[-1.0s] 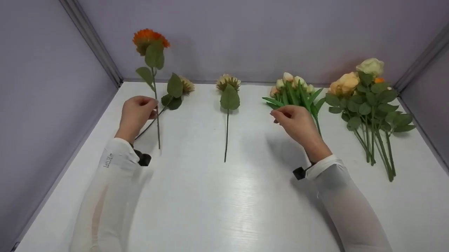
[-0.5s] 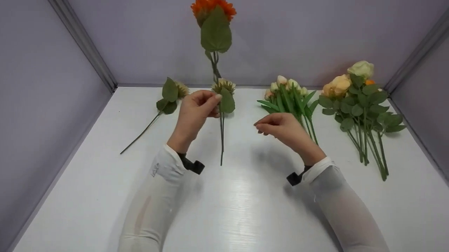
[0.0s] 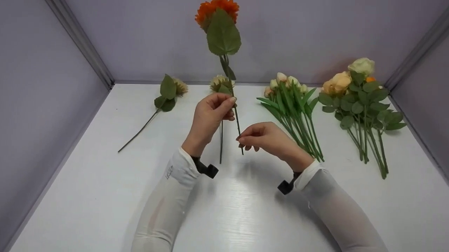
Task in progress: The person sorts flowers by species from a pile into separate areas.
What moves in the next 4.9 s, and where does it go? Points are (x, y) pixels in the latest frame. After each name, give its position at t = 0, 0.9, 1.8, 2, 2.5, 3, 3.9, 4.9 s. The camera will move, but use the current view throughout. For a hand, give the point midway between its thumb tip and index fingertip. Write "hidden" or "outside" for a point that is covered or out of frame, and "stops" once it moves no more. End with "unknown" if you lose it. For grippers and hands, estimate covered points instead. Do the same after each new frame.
orange sunflower: (227, 69) (210, 91) (207, 107) stops
pale yellow sunflower: (160, 108) (160, 108) (160, 108) (160, 108) (160, 108) (159, 110) (161, 80) (255, 75)
left hand: (236, 101) (201, 119) (199, 123) (198, 122) (158, 116) (147, 121) (161, 97) (255, 105)
right hand: (239, 140) (218, 138) (216, 145) (214, 141) (225, 129) (199, 151) (221, 142) (255, 138)

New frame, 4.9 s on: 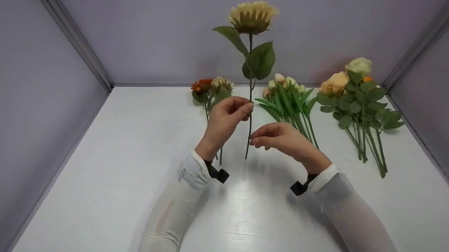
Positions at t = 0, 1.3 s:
pale yellow sunflower: (251, 76) (239, 80)
left hand: (253, 105) (222, 109)
right hand: (253, 138) (241, 137)

